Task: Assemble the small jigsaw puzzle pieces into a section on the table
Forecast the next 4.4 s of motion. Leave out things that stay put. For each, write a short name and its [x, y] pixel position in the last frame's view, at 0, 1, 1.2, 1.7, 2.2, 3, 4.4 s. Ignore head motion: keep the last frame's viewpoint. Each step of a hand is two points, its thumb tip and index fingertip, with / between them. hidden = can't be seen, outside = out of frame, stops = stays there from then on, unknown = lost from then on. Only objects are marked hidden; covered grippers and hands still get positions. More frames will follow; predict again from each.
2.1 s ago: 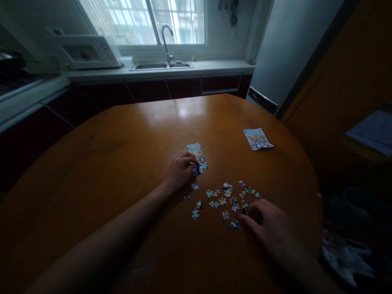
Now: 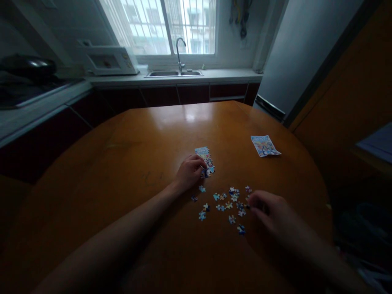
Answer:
dark blue jigsaw piece: [247, 207] [211, 168] [211, 168] [211, 170] stops
left hand: [200, 167]/[206, 170] [210, 170]/[210, 167] [209, 170]/[210, 168] [206, 168]/[201, 180] [206, 168]/[201, 180] [207, 169]/[202, 180] [209, 172]/[204, 182]
right hand: [252, 209]/[248, 209] [213, 167]/[211, 166] [214, 169]/[212, 168] [215, 173]/[214, 175] [214, 175]/[213, 178] [215, 175]/[213, 178] [219, 173]/[212, 176]

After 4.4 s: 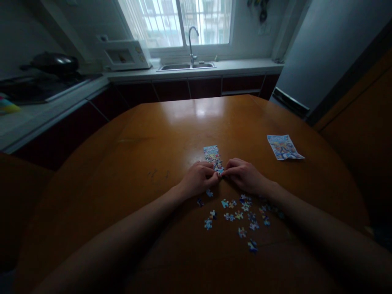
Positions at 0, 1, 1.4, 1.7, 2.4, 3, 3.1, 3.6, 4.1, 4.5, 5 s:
left hand: [218, 174]/[212, 184] [218, 172]/[213, 183] [219, 172]/[216, 181] [218, 171]/[217, 180] [217, 171]/[216, 179] [216, 168]/[217, 176] [215, 167]/[216, 176] [216, 168]/[216, 177] stops

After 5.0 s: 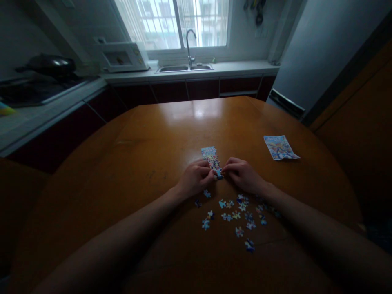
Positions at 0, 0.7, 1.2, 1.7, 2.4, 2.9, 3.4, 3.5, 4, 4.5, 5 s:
left hand: [214, 171]/[214, 180] [217, 173]/[216, 181] [218, 175]/[214, 184] [218, 175]/[213, 184] [217, 173]/[215, 181] [215, 171]/[216, 179] [216, 169]/[218, 176] [216, 169]/[218, 174] [213, 169]/[220, 169] [208, 169]/[217, 168] [204, 167]/[210, 171]
right hand: [228, 172]/[222, 175] [226, 174]/[220, 178] [226, 174]/[220, 178] [226, 174]/[220, 178] [226, 174]/[220, 178] [227, 173]/[221, 177] [233, 163]/[226, 166] [233, 164]/[226, 166] [234, 163]/[227, 165] [246, 154]/[241, 152] [246, 155]/[241, 153]

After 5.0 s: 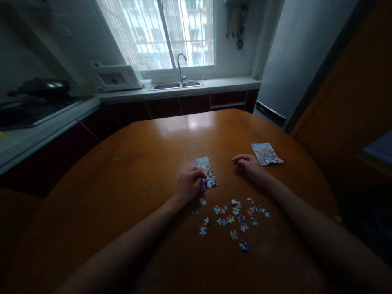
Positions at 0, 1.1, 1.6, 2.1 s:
right hand: [237, 163]/[232, 162] [208, 228]/[206, 223] [206, 243]/[209, 232] [226, 188]/[223, 192]

